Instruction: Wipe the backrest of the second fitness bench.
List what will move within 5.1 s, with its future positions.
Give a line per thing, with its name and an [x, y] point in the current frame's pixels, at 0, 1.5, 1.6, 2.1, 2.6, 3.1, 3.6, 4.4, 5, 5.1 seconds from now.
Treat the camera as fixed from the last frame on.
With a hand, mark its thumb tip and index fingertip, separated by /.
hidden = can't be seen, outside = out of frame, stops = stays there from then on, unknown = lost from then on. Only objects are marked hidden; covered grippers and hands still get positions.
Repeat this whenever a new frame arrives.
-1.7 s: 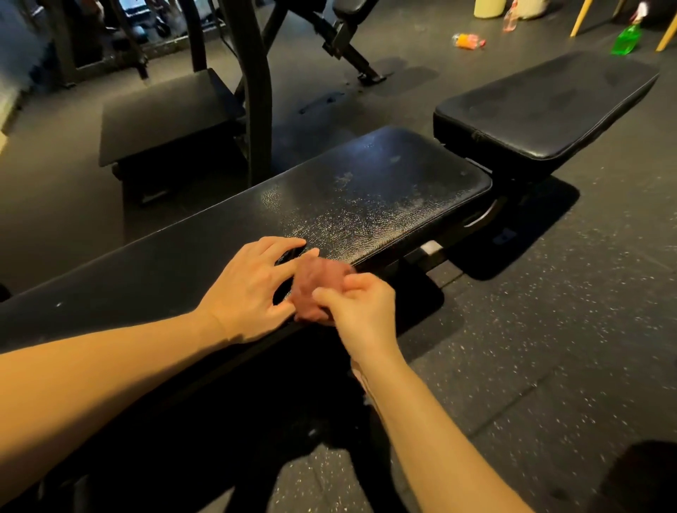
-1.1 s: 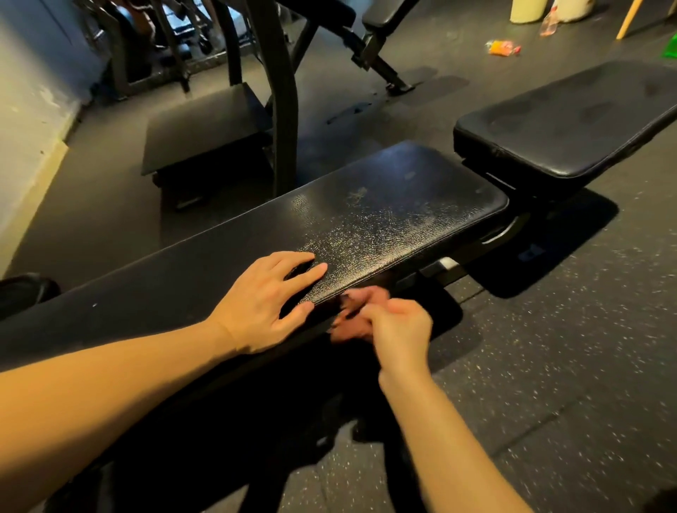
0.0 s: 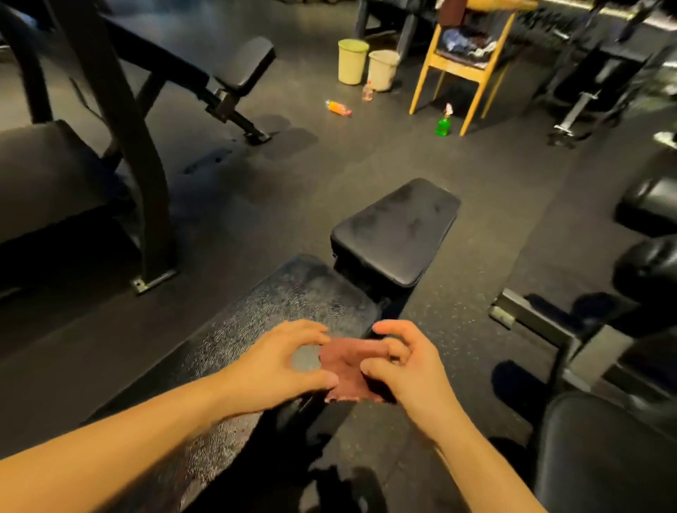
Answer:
reddish-brown cleaning cloth: [351, 368] [431, 294] [431, 288] [425, 288] [428, 289] [431, 278] [441, 258] [449, 239] [446, 249] [453, 234]
left hand: [341, 386]/[335, 350] [424, 258]/[411, 243] [420, 257]/[411, 244] [415, 259]/[410, 243] [415, 259]/[410, 244] [415, 258]/[411, 244] [414, 259]/[411, 244] [421, 252]/[415, 236] stops
right hand: [366, 369]/[372, 334] [435, 288]/[434, 282] [436, 281]/[435, 277] [427, 278]/[423, 274] [429, 277]/[424, 274] [435, 265]/[430, 264] [448, 245]/[441, 244] [458, 232]/[451, 228] [453, 239]/[446, 238] [460, 228]/[452, 225]

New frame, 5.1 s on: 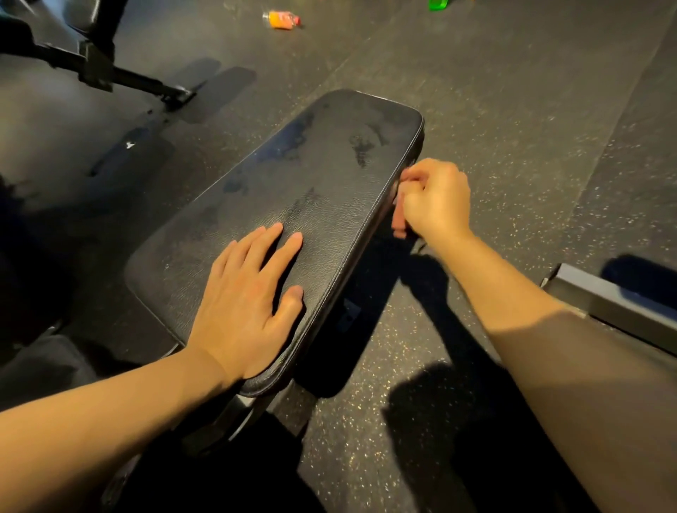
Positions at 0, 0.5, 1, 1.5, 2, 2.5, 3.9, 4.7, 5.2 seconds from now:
reddish-brown cleaning cloth: [401, 205] [399, 200] [424, 152] [434, 144] [428, 137] [423, 143] [425, 137] [383, 209] [365, 247]
right hand: [415, 186]/[396, 183] [417, 178]/[404, 170] [433, 163]/[431, 145] [441, 145]/[439, 135] [435, 140]/[436, 132] [421, 157]/[428, 138] [428, 120]/[426, 127] [375, 203]/[380, 176] [367, 229]/[380, 212]

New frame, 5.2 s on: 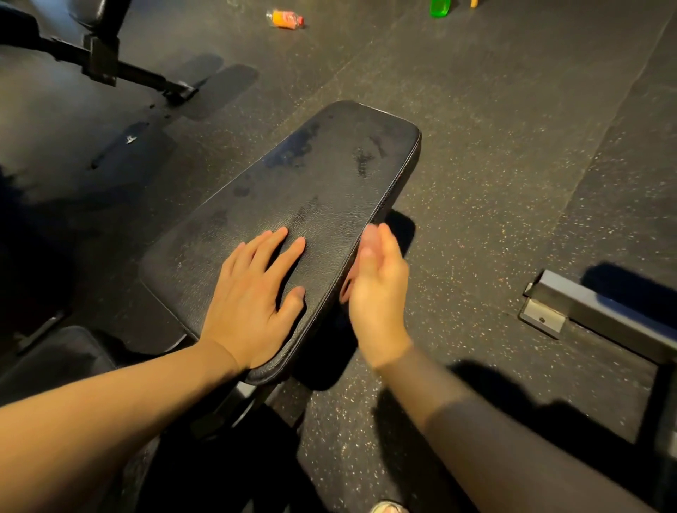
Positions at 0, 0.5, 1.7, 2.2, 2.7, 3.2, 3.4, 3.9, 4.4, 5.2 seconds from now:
reddish-brown cleaning cloth: [364, 252] [364, 272] [344, 321] [343, 309] [349, 295] [365, 280] [386, 232] [324, 346] [321, 382] [328, 326]
left hand: [299, 284]/[300, 240] [298, 284]/[300, 241] [298, 283]/[299, 239] [298, 282]/[299, 238] [299, 282]/[299, 238] [298, 281]/[299, 239] [297, 280]/[298, 238] [296, 283]/[298, 239] [298, 285]/[298, 242] [290, 267]/[296, 252]
right hand: [367, 235]/[378, 219] [383, 239]/[366, 254] [359, 296]/[340, 309] [346, 300]/[348, 287] [354, 283]/[353, 272] [371, 256]/[366, 260] [384, 230]/[384, 215] [322, 327]/[326, 320] [321, 360]/[325, 348] [334, 296]/[336, 274]

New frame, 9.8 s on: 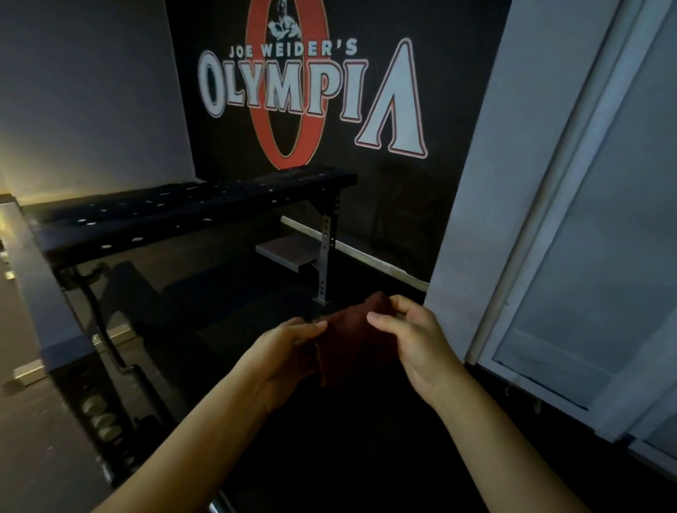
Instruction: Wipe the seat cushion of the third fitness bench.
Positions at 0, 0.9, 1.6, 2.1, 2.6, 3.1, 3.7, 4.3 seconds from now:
reddish-brown cleaning cloth: [353, 343] [301, 237] [187, 197] [160, 191] [136, 197] [88, 220] [95, 226] [90, 219]
left hand: [324, 330]/[314, 316] [290, 223]/[291, 220] [190, 196]/[189, 192] [165, 187]/[155, 194] [119, 204]/[105, 215] [56, 230]/[44, 241] [53, 233]/[43, 239] [51, 235]/[41, 239]
right hand: [366, 314]/[365, 309] [301, 224]/[296, 227] [188, 195]/[189, 197] [157, 186]/[148, 184] [126, 189]/[120, 190] [92, 217]/[89, 219] [96, 225]/[93, 225] [90, 217]/[87, 218]

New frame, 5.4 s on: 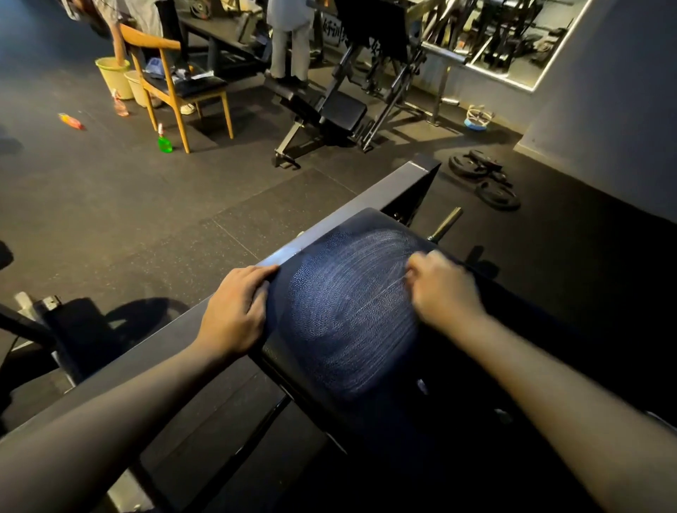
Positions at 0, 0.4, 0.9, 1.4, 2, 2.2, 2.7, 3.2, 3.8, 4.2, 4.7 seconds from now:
reddish-brown cleaning cloth: [409, 279] [339, 357] [347, 381] [365, 409] [461, 437] [589, 372] [601, 384] [573, 394] [557, 327] [419, 360] [362, 364]
left hand: [265, 286]/[277, 273] [269, 284]/[277, 275] [302, 302]/[290, 289] [339, 339]/[328, 308] [336, 338]/[326, 305] [337, 337]/[329, 310] [334, 338]/[330, 310] stops
right hand: [414, 272]/[411, 268] [343, 361]/[342, 355] [350, 382]/[350, 378] [370, 415]/[370, 406] [464, 436]/[465, 431] [593, 374]/[598, 368] [606, 392]/[605, 380] [574, 394]/[577, 391] [558, 330]/[563, 324] [417, 361]/[417, 352] [361, 369]/[363, 362]

